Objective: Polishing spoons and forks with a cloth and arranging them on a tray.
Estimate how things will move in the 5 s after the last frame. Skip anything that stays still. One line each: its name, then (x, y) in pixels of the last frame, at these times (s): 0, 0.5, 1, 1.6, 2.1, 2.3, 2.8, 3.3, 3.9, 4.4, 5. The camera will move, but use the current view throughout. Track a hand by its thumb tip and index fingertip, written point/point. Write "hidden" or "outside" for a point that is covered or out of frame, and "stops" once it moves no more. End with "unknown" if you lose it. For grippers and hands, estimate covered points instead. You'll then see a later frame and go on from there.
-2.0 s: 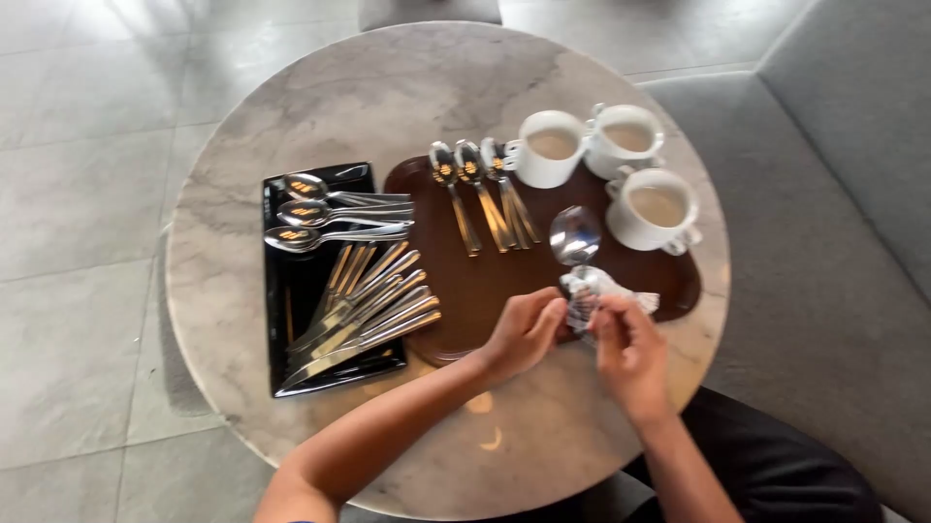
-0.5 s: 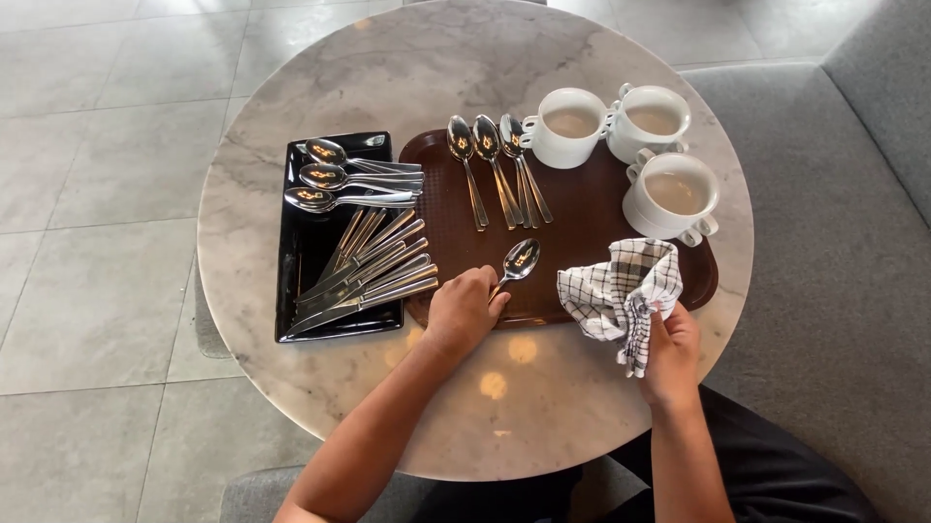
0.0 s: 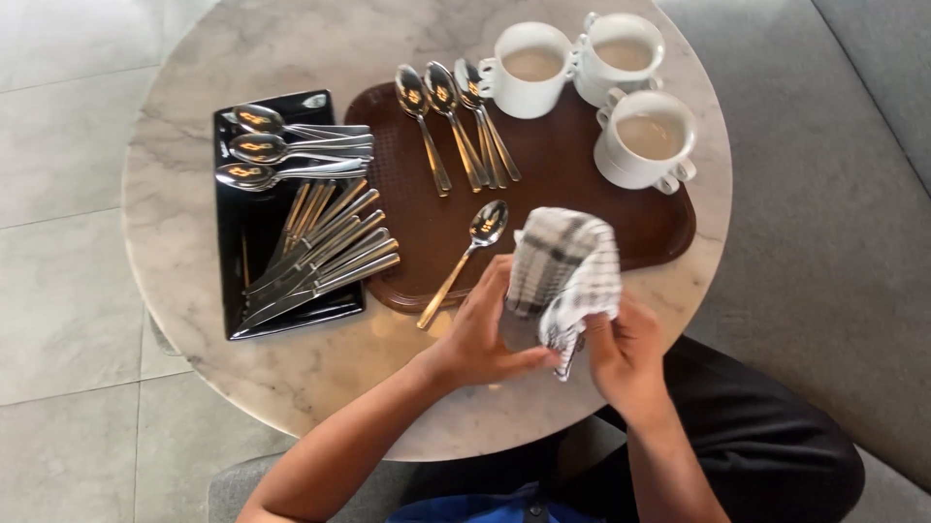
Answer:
metal spoon: (464, 260) (464, 260) (464, 260) (464, 260) (464, 260) (464, 260) (464, 260) (467, 260) (534, 271) hidden hidden
white checkered cloth: (567, 276) (580, 304) (552, 311) (560, 288) (543, 320) (548, 374) (549, 347) (649, 280) (690, 258) (567, 267) (568, 241)
left hand: (561, 359)/(543, 269) (499, 277)/(515, 285) (519, 307)/(532, 279) (499, 276)/(530, 282) (525, 304)/(528, 303) (543, 353)/(550, 351) (514, 310)/(523, 251) (482, 278)/(452, 268) (523, 285)/(527, 305) (539, 299)/(543, 322) (542, 312)/(540, 331)
right hand: (592, 295)/(577, 330) (627, 280)/(608, 311) (621, 273)/(595, 249) (575, 299)/(574, 269) (583, 336)/(631, 267) (549, 401)/(569, 294) (567, 350)/(554, 353) (685, 282)/(689, 275) (695, 288)/(738, 249) (554, 303)/(595, 255) (542, 311)/(569, 242)

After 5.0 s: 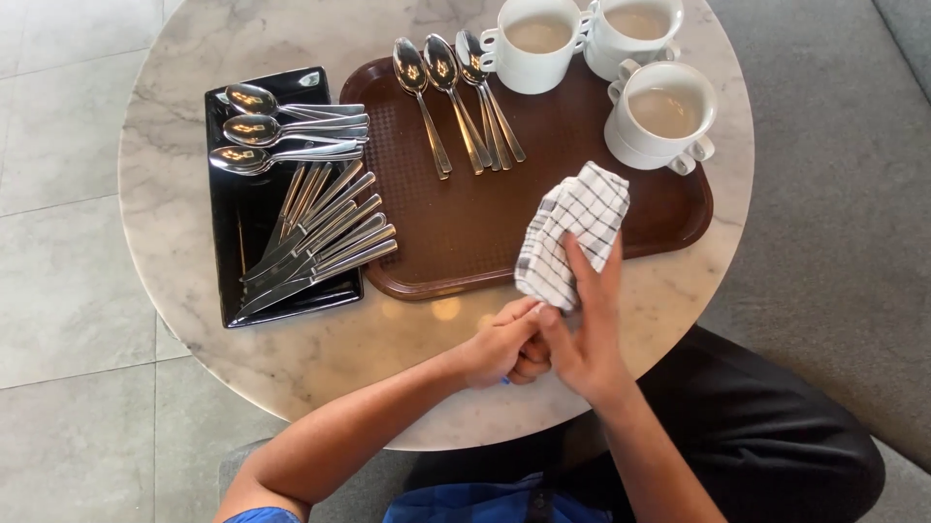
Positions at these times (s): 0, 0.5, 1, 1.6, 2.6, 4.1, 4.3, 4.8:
white checkered cloth: (573, 232) (611, 258) (621, 253) (596, 263) (592, 261) (628, 253) (602, 260) (631, 254)
left hand: (547, 305)/(544, 324) (557, 322)/(540, 344) (558, 317)/(542, 339) (554, 316)/(539, 338) (554, 317)/(539, 339) (560, 322)/(538, 342) (553, 314)/(533, 334) (559, 321)/(537, 341)
right hand: (544, 306)/(575, 233) (589, 263)/(590, 262) (592, 259)/(613, 247) (571, 276)/(596, 257) (573, 274)/(588, 252) (597, 255)/(618, 229) (571, 270)/(583, 241) (602, 270)/(613, 245)

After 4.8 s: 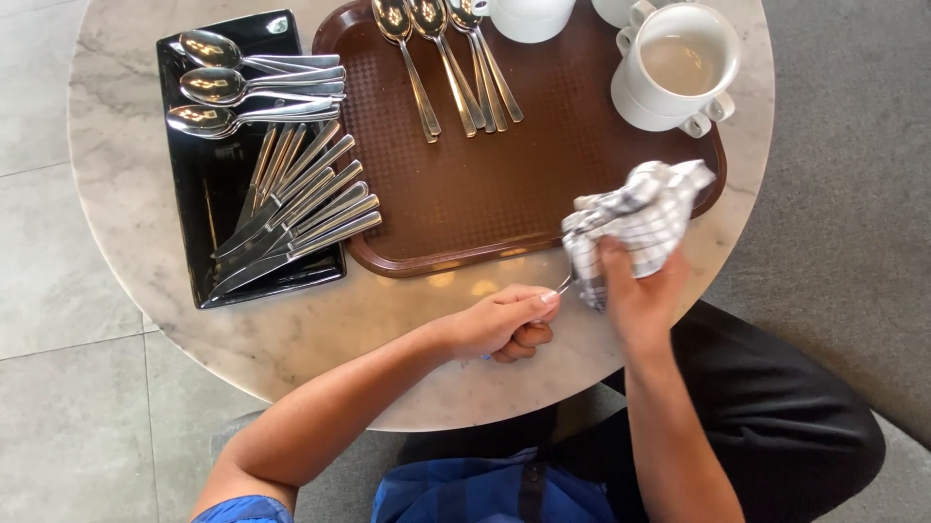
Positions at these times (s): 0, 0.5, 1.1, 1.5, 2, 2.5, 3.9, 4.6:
white checkered cloth: (634, 225) (603, 231) (592, 236) (593, 233) (638, 223) (592, 233) (617, 232) (615, 229)
right hand: (602, 242)/(616, 215) (567, 238)/(576, 215) (570, 255)/(581, 235) (574, 250)/(579, 237) (614, 224)/(617, 222) (565, 249)/(568, 244) (603, 228)/(602, 206) (582, 235)/(596, 214)

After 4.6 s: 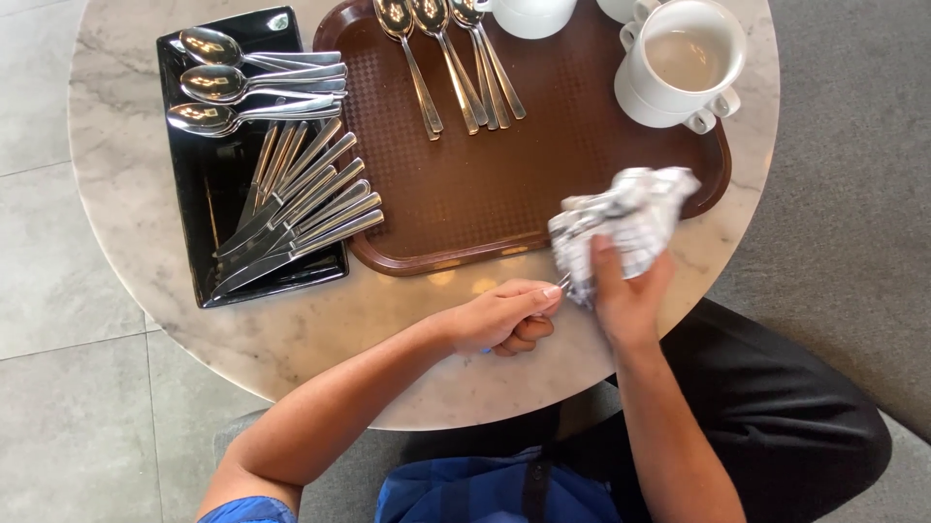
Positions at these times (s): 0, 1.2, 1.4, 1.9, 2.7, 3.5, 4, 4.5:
white checkered cloth: (621, 225) (599, 230) (638, 215) (608, 222) (645, 205) (628, 210) (617, 224) (605, 230)
right hand: (587, 231)/(602, 210) (566, 250)/(586, 230) (599, 222)/(622, 204) (577, 241)/(596, 225) (606, 234)/(638, 210) (609, 226)/(634, 210) (584, 233)/(604, 202) (572, 239)/(588, 212)

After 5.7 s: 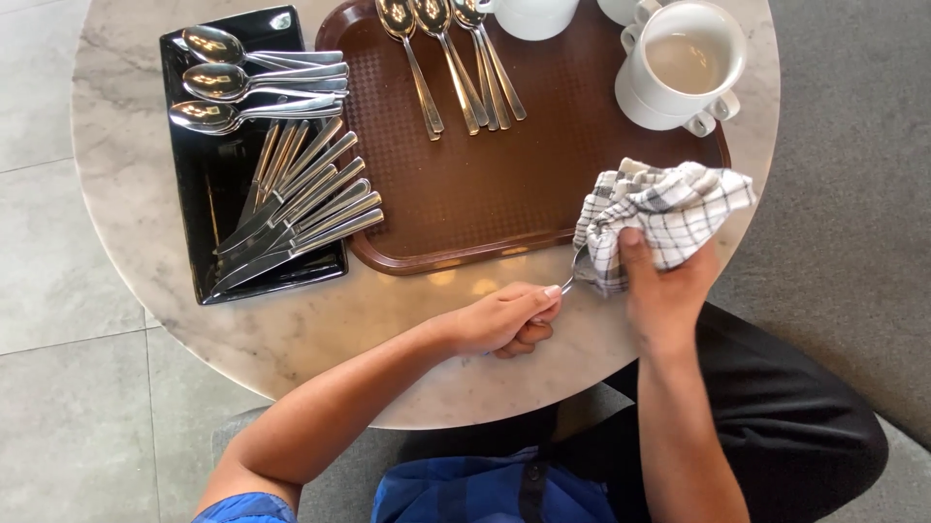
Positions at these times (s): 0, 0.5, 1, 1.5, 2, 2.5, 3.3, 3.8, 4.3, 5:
white checkered cloth: (656, 216) (601, 235) (654, 216) (636, 228) (602, 238) (634, 239) (641, 242) (618, 246) (644, 242) (642, 237)
left hand: (559, 292)/(531, 314) (557, 290)/(531, 314) (557, 292)/(533, 314) (553, 285)/(552, 321) (554, 286)/(544, 302) (557, 290)/(540, 326) (560, 301)/(539, 332) (557, 296)/(531, 327) stops
right hand: (621, 216)/(651, 194) (565, 247)/(600, 218) (613, 216)/(644, 192) (617, 236)/(633, 196) (575, 258)/(590, 219) (610, 235)/(640, 202) (607, 235)/(643, 201) (560, 251)/(609, 203) (607, 231)/(643, 207) (611, 225)/(641, 195)

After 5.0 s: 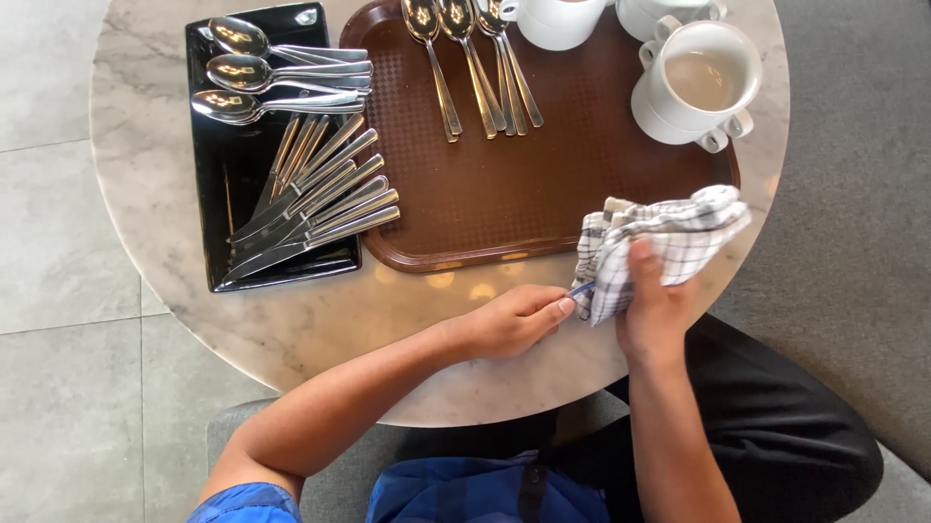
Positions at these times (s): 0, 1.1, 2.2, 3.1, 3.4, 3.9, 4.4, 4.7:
white checkered cloth: (655, 244) (626, 252) (622, 254) (653, 247) (663, 245) (617, 257) (645, 248) (628, 251)
right hand: (626, 231)/(656, 203) (576, 255)/(615, 219) (566, 267)/(614, 215) (605, 241)/(649, 203) (619, 237)/(657, 201) (570, 267)/(608, 223) (577, 242)/(630, 202) (575, 254)/(619, 209)

